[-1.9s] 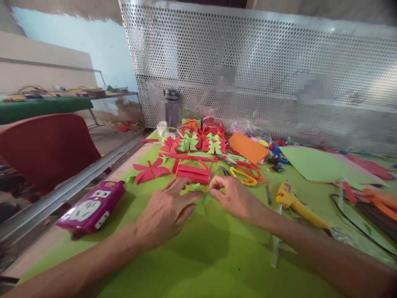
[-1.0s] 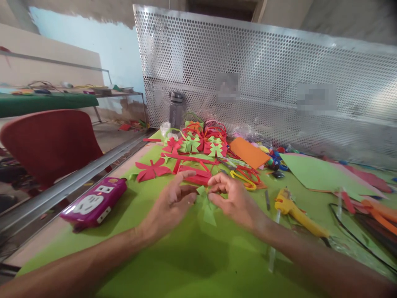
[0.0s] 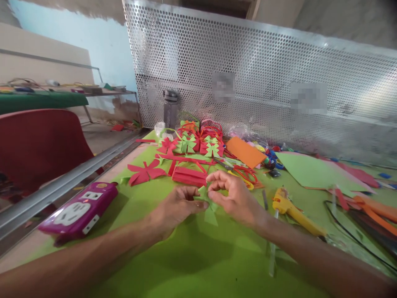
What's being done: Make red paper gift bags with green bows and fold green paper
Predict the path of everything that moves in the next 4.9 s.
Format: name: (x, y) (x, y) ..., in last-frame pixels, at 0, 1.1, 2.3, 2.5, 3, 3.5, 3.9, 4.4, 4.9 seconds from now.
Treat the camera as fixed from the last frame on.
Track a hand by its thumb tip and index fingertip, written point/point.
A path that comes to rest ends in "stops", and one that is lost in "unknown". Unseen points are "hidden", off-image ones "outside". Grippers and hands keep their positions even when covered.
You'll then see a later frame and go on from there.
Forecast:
green paper bow: (207, 203) (203, 201) (205, 217) stops
red paper gift bag: (189, 176) (189, 176) (189, 176) (189, 176) (189, 176) (189, 176) (197, 175) (186, 186) (185, 193)
left hand: (215, 206)/(210, 205) (210, 202)/(201, 204) (183, 167)/(170, 178) (184, 170)/(177, 178) (179, 158)/(168, 172) (165, 152)/(166, 158) (170, 153)/(179, 162) (186, 170)/(201, 185) (193, 184)/(198, 185)
right hand: (210, 193)/(206, 183) (203, 195)/(205, 193) (215, 183)/(211, 188) (213, 176)/(210, 182) (201, 165)/(203, 171) (194, 161)/(196, 158) (207, 148)/(207, 152) (198, 150)/(197, 154) (205, 155)/(204, 149)

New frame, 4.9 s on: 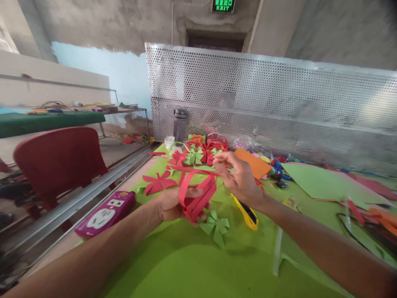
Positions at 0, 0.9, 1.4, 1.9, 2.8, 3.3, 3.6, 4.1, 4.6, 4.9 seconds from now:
red paper gift bag: (200, 199) (206, 197) (213, 182) (210, 189) (208, 188) (210, 188) (211, 187) (211, 189) (205, 192) (204, 186)
left hand: (205, 192)/(209, 193) (202, 178)/(215, 204) (215, 203)/(210, 166) (213, 203)/(209, 177) (208, 187)/(209, 187) (217, 204)/(211, 175) (208, 188)/(206, 173) (204, 184)/(207, 177) (199, 182)/(201, 185) (192, 175)/(199, 189)
right hand: (215, 166)/(214, 161) (213, 201)/(209, 183) (214, 197)/(216, 175) (209, 205)/(211, 182) (215, 198)/(213, 178) (215, 197)/(212, 178) (217, 194)/(214, 177) (221, 194)/(212, 178) (217, 199)/(209, 185) (242, 162)/(234, 160)

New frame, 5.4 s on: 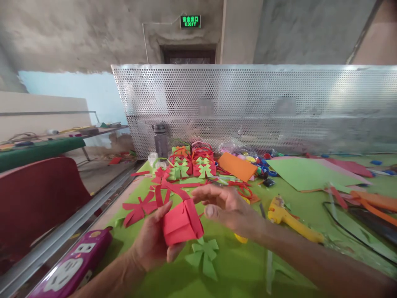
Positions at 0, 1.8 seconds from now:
red paper gift bag: (183, 223) (185, 201)
left hand: (176, 206)/(186, 229) (175, 199)/(180, 196)
right hand: (202, 210)/(191, 198) (206, 201)/(204, 201)

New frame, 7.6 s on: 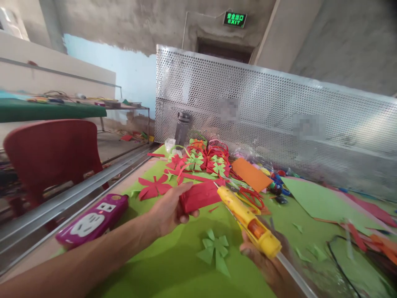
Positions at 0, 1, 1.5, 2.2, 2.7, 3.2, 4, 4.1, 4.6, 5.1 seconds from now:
green paper bow: (215, 248) (215, 248) (215, 248) (215, 248) (215, 248) (215, 248) (207, 238) (209, 234) (210, 222) (210, 220)
red paper gift bag: (200, 196) (220, 202) (219, 195) (203, 199) (201, 198) (201, 201) stops
yellow hot glue gun: (249, 222) (275, 216) (285, 218) (286, 231) (292, 235) stops
left hand: (193, 185)/(198, 192) (217, 195)/(216, 194) (215, 187)/(211, 189) (197, 191)/(200, 194) (195, 193)/(199, 196) (194, 192)/(199, 197) (193, 196)/(204, 197) stops
right hand: (239, 240)/(234, 223) (279, 229)/(277, 209) (293, 230)/(286, 210) (302, 242)/(291, 231) (230, 233)/(225, 234) (227, 240)/(224, 238) (216, 240)/(206, 215) (220, 234)/(208, 211) (222, 225)/(210, 205) (216, 222)/(217, 219)

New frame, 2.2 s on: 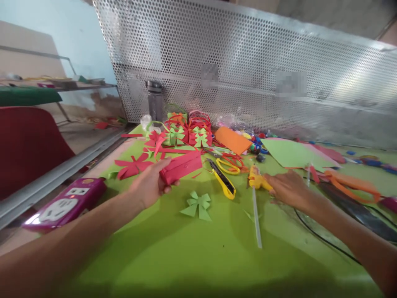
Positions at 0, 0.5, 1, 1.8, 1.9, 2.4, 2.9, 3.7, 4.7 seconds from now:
green paper bow: (198, 204) (198, 204) (198, 204) (189, 199) (190, 196) (189, 186) (189, 184) (188, 184) (191, 188)
red paper gift bag: (181, 167) (180, 168) (180, 170) (181, 171) (181, 171) (182, 171) (182, 170) (184, 176) (185, 178)
left hand: (173, 161)/(177, 164) (172, 164)/(177, 166) (171, 163)/(178, 167) (171, 166)/(182, 166) (170, 165)/(183, 165) (172, 167)/(183, 166) (171, 167)/(183, 165) (178, 165)/(180, 173) unknown
right hand: (272, 187)/(264, 181) (210, 192)/(207, 193) (208, 197)/(204, 197) (197, 199)/(187, 181) (200, 194)/(187, 177) (200, 186)/(187, 171) (194, 185)/(195, 182) (198, 179)/(200, 182) (201, 180)/(203, 183)

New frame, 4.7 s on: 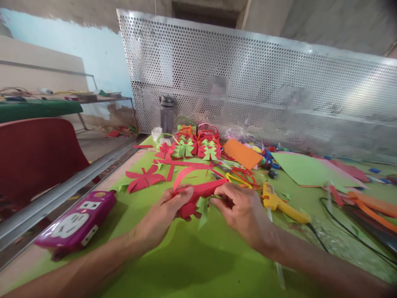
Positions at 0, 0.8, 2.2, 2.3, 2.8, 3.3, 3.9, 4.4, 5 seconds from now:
right hand: (213, 198)/(216, 202) (213, 198)/(215, 202) (212, 199)/(216, 196) (211, 199)/(216, 196) (212, 200)/(217, 201) (212, 199)/(217, 202) (212, 198)/(219, 203) (214, 190)/(220, 194) (212, 192)/(211, 192)

